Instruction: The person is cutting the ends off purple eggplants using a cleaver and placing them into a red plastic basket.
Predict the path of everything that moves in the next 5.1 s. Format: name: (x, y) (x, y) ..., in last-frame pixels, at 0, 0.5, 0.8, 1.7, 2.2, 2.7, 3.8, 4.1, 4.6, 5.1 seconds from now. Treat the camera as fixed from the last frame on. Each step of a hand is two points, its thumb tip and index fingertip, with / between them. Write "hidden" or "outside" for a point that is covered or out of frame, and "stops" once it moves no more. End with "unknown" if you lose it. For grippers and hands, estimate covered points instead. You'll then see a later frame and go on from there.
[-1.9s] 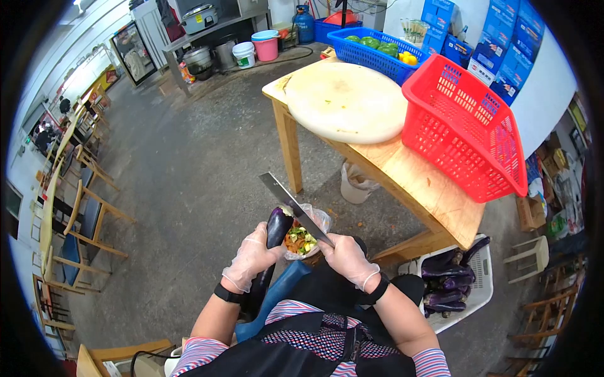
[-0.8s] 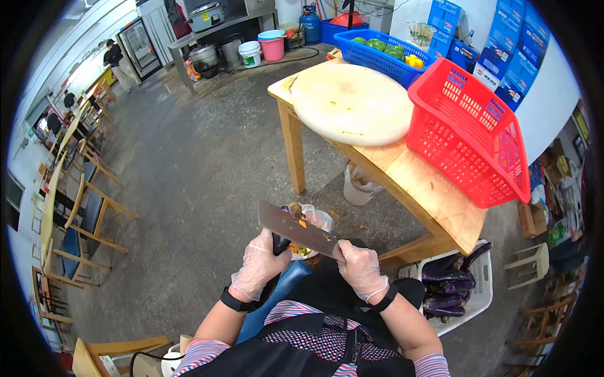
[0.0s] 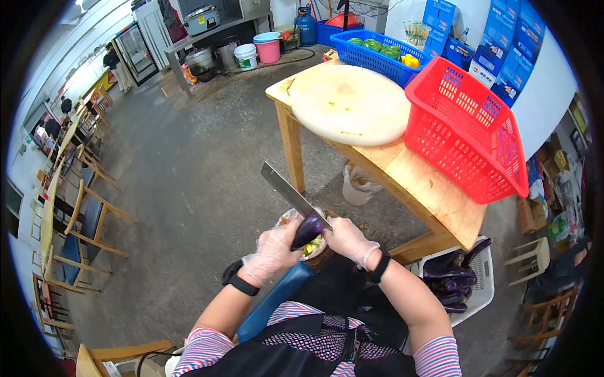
steel cleaver: (292, 193) (317, 191) (351, 196) (438, 254) (485, 314) (491, 324) (452, 365) (449, 364) (454, 342) (438, 336)
dark purple eggplant: (276, 247) (268, 230) (262, 218) (357, 110) (470, 125) (484, 153) stops
thick purple eggplant: hidden hidden hidden (442, 300) (442, 300) (442, 300) (442, 300) (443, 299) (461, 307) (432, 305)
left hand: (296, 244)/(296, 218) (280, 241)/(276, 212) (242, 193)/(241, 183) (274, 73)/(292, 75) (473, 108)/(467, 100) (517, 122)/(509, 127) (435, 311)/(439, 294) (427, 306)/(430, 288) (457, 304)/(454, 308) (408, 320)/(406, 311)
right hand: (320, 229)/(324, 227) (336, 228)/(339, 229) (360, 241)/(362, 245) (423, 296)/(418, 297) (456, 336)/(451, 338) (465, 339)/(456, 341) (433, 370)/(428, 371) (431, 368)/(426, 370) (442, 338)/(437, 337) (425, 332)/(422, 331)

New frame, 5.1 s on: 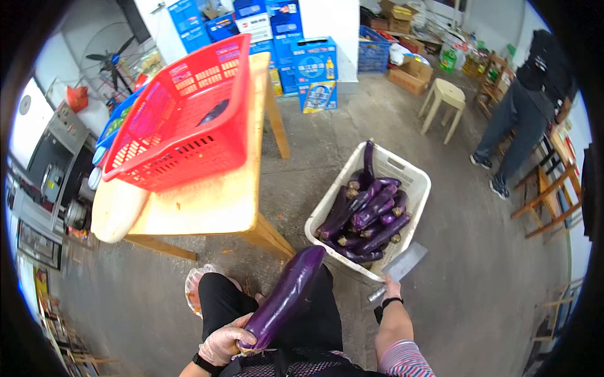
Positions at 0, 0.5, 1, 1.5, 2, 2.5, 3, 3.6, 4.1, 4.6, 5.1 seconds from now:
steel cleaver: (404, 263) (385, 267) (348, 260) (372, 236) (140, 246) (111, 266) (92, 256) (131, 327) (132, 315) (137, 323) (138, 323)
thick purple eggplant: (283, 298) (262, 300) (243, 287) (145, 309) (112, 339) (141, 355) (132, 348) (138, 339) (133, 343) (144, 345) (141, 347)
white plastic basket: (368, 210) (362, 213) (351, 215) stops
left hand: (254, 335)/(270, 316) (232, 338)/(249, 316) (209, 333)/(233, 304) (175, 365)/(180, 330) (128, 320)/(107, 305) (126, 320)/(125, 307) (116, 349)/(110, 310) (126, 326)/(124, 314) (115, 323)/(118, 307) (130, 322)/(128, 307) (124, 323)/(126, 308)
right hand: (385, 273)/(384, 272) (362, 276)/(365, 274) (338, 281)/(338, 282) (335, 280)/(329, 279) (160, 290)/(168, 295) (120, 301)/(130, 301) (112, 304)/(117, 296) (149, 306)/(139, 299) (154, 302)/(145, 294) (154, 302)/(146, 294) (151, 297)/(143, 291)

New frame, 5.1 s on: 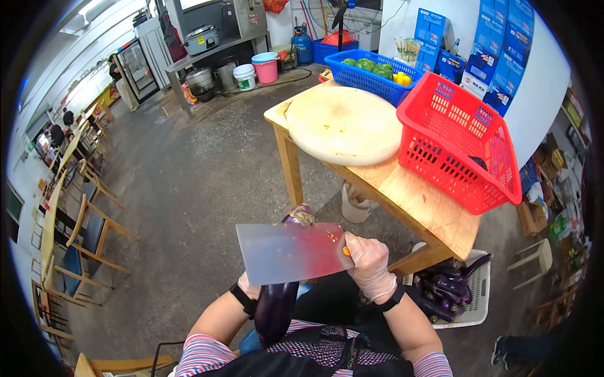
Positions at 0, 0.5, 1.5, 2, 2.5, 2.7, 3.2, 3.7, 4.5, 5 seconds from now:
steel cleaver: (293, 253) (297, 228) (299, 219) (298, 239) (303, 216) (302, 218) (305, 244) (306, 224) (311, 242) (308, 235)
thick purple eggplant: (281, 281) (280, 273) (277, 272) (270, 279) (270, 266) (273, 268) (267, 275) (268, 263) (266, 269) (262, 274)
left hand: (291, 247)/(296, 230) (291, 251)/(297, 232) (287, 250)/(299, 234) (286, 253)/(295, 237) (293, 252)/(286, 226) (285, 247)/(287, 228) (286, 266)/(299, 240) (287, 255)/(279, 227) (286, 265)/(290, 237) (280, 270)/(300, 245)
right hand: (344, 244)/(348, 235) (344, 245)/(351, 243) (335, 246)/(341, 246) (344, 251)/(352, 251) (327, 251)/(333, 253) (330, 250)/(334, 251) (348, 255)/(349, 253) (334, 256)/(341, 256) (351, 258)/(355, 255) (348, 258)/(356, 257)

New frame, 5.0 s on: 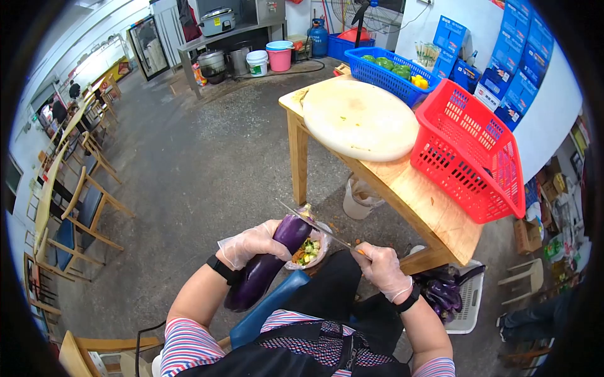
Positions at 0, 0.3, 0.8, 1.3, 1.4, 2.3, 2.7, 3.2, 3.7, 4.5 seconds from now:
steel cleaver: (316, 225) (318, 233) (319, 214) (316, 234) (319, 236) (310, 224) (306, 220) (315, 235) (312, 222) (298, 221)
thick purple eggplant: (268, 261) (265, 258) (266, 246) (264, 262) (265, 262) (263, 253) (257, 246) (263, 261) (266, 243) (269, 239)
left hand: (288, 259)/(309, 234) (287, 257)/(301, 233) (282, 240)/(277, 212) (287, 256)/(302, 229) (287, 257)/(302, 229) (278, 244)/(271, 216) (272, 238)/(263, 216) (285, 257)/(296, 232) (280, 242)/(274, 221) (280, 244)/(272, 227)
right hand: (354, 252)/(362, 252) (358, 253)/(366, 252) (338, 251)/(341, 249) (357, 253)/(363, 253) (360, 254)/(365, 254) (345, 253)/(354, 253) (334, 251)/(341, 252) (353, 256)/(360, 255) (338, 253)/(345, 254) (323, 246)/(330, 248)

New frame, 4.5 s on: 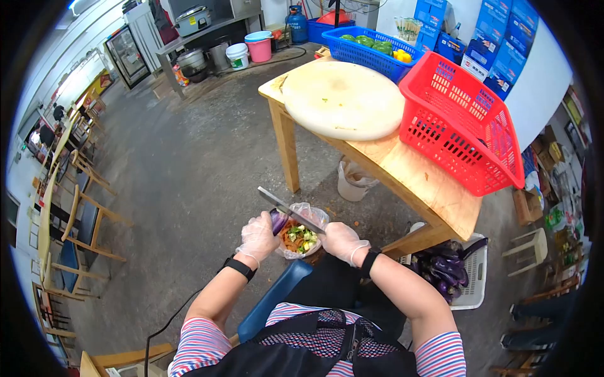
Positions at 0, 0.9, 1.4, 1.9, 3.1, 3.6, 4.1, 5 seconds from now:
steel cleaver: (290, 210) (358, 226) (461, 296) (469, 307) (458, 352) (457, 352) (462, 350) (441, 227)
thick purple eggplant: (264, 231) (271, 218) (467, 58) (467, 137) stops
purple eggplant: hidden (450, 268) (450, 268) (450, 268) (450, 268) (452, 269) (466, 283) (314, 245)
left hand: (275, 235)/(265, 219) (288, 236)/(286, 191) (451, 2)/(445, 8) (486, 80)/(466, 85) (445, 287)/(446, 278) (442, 271)/(433, 251) (464, 288)/(462, 287) (330, 266)/(325, 235)
right hand: (318, 233)/(325, 234) (375, 257)/(379, 262) (438, 322)/(436, 322) (448, 329)/(444, 330) (436, 355)/(431, 357) (435, 357)/(432, 361) (441, 353)/(435, 357) (417, 275)/(417, 270)

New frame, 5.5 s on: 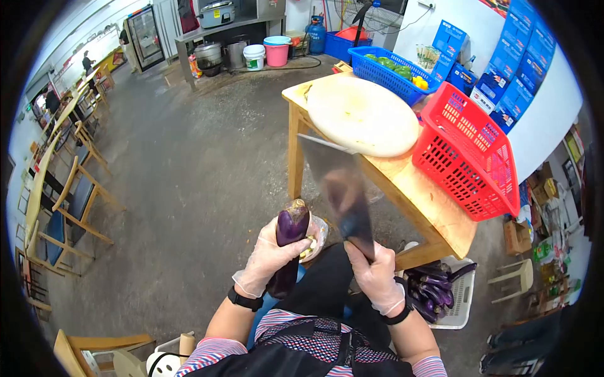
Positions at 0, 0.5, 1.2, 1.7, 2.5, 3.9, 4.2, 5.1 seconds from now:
steel cleaver: (338, 191) (294, 241) (310, 223) (312, 200) (299, 221) (296, 183) (292, 184) (307, 187)
purple eggplant: (288, 249) (286, 256) (277, 260) (278, 243) (289, 264) (281, 254) (289, 255) (287, 257)
left hand: (311, 241)/(306, 217) (289, 235)/(290, 222) (298, 248)/(299, 215) (291, 236)/(283, 216) (296, 231)/(303, 226) (289, 212)/(298, 217) (315, 230)/(313, 216) (319, 234)/(316, 222)
right hand: (349, 246)/(351, 244) (347, 242)/(350, 236) (360, 239)/(365, 237) (348, 236)/(351, 235) (346, 238)/(352, 236) (327, 219)/(335, 225) (330, 225)/(332, 223) (334, 228)/(329, 220)

